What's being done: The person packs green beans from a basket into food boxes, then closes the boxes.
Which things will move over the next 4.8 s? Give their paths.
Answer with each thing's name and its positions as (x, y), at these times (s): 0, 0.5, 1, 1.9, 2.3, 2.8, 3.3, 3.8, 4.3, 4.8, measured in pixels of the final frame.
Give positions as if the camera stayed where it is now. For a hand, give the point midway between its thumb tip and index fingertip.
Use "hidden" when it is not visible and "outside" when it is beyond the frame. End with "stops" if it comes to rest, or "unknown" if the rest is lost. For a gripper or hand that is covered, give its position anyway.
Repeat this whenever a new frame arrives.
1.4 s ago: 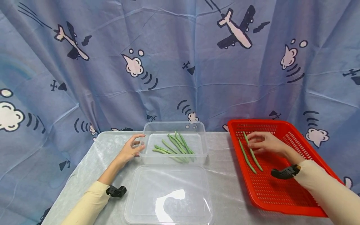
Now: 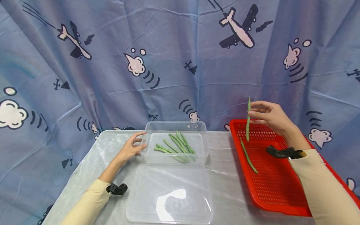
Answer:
green bean: (248, 120) (240, 117) (219, 118) (197, 126) (184, 133) hidden hidden hidden hidden hidden
right hand: (254, 111) (246, 108) (225, 109) (201, 119) (189, 122) (202, 122) (240, 116) (249, 135) (247, 142) (248, 144)

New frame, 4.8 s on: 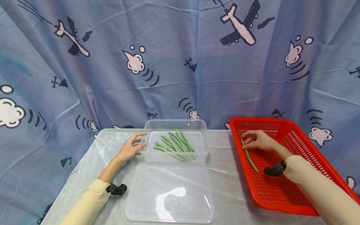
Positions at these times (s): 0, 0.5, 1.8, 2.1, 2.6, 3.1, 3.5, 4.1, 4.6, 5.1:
green bean: (248, 156) (248, 156) (248, 158) (249, 157) (254, 154) (254, 145) (251, 138) (246, 128) (238, 122) (212, 124)
right hand: (248, 143) (249, 143) (248, 145) (252, 145) (257, 139) (261, 131) (260, 126) (254, 116) (246, 109) (218, 112)

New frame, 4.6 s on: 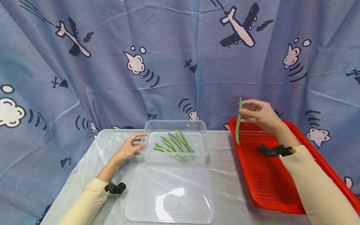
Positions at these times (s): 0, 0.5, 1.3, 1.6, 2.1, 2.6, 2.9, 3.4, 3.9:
green bean: (238, 122) (212, 124) (184, 132) (180, 138) hidden hidden hidden hidden hidden
left hand: (153, 139) (152, 139) (152, 139) (152, 139) (146, 142) (146, 157) (146, 162) (146, 168) (145, 173)
right hand: (245, 110) (218, 113) (191, 120) (188, 123) (187, 130) (188, 152) (195, 163) (205, 171) (208, 172)

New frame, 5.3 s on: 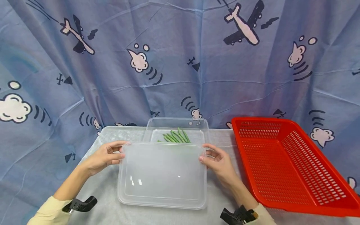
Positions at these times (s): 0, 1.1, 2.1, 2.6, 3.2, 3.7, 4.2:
translucent plastic lid: (163, 174) (155, 142) (150, 128) (150, 130) (146, 133) (149, 147) (154, 149)
left hand: (135, 150) (119, 122) (111, 116) (114, 123) (116, 131) (116, 136) (123, 146)
right hand: (207, 153) (203, 152) (200, 144) (201, 141) (202, 139) stops

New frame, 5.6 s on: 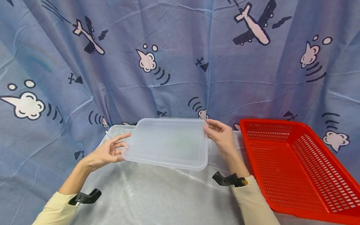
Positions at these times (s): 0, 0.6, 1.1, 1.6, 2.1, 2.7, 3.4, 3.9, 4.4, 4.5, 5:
translucent plastic lid: (168, 142) (174, 135) (182, 136) stops
left hand: (134, 146) (144, 144) (154, 143) (157, 141) (158, 139) (158, 137) stops
right hand: (210, 124) (211, 116) (216, 120) (217, 120) (217, 120) (217, 120) (216, 121) (216, 124) (217, 124) (217, 125) (216, 129)

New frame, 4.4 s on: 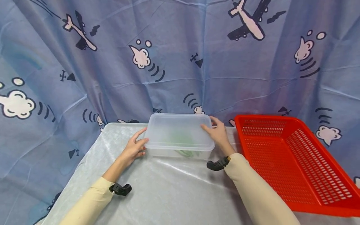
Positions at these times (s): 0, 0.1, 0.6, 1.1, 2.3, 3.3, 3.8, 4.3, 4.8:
left hand: (154, 133) (154, 133) (154, 133) (154, 133) (162, 120) stops

